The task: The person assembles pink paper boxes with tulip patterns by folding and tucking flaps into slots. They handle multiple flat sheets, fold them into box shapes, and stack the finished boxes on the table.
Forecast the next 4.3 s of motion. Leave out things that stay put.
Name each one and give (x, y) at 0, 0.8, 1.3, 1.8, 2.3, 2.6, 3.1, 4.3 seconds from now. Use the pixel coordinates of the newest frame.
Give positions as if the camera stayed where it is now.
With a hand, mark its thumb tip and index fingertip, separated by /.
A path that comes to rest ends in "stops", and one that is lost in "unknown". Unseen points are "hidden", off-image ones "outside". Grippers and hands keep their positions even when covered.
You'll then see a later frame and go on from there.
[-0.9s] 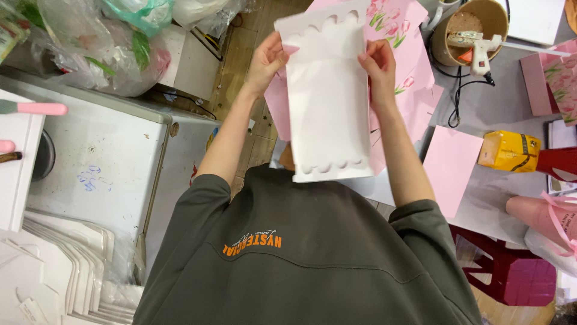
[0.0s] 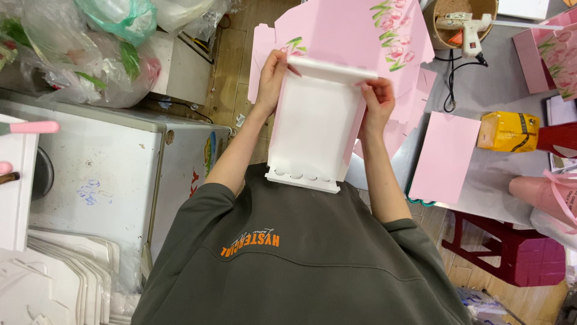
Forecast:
pink and white scalloped paper box piece: (316, 122) (313, 138) (314, 137) (312, 139) (313, 136) (315, 134) (316, 136) (318, 127)
left hand: (284, 55)/(292, 62) (293, 104)/(290, 83) (285, 107)/(295, 80) (306, 75)/(303, 77) (306, 72)/(305, 76) (303, 73)/(305, 71) (301, 99)/(298, 85) (290, 67)/(299, 61)
right hand: (364, 86)/(369, 79) (355, 106)/(362, 96) (351, 105)/(353, 89) (358, 105)/(357, 86) (362, 103)/(359, 62) (364, 90)/(367, 82) (362, 111)/(358, 97) (364, 79)/(362, 70)

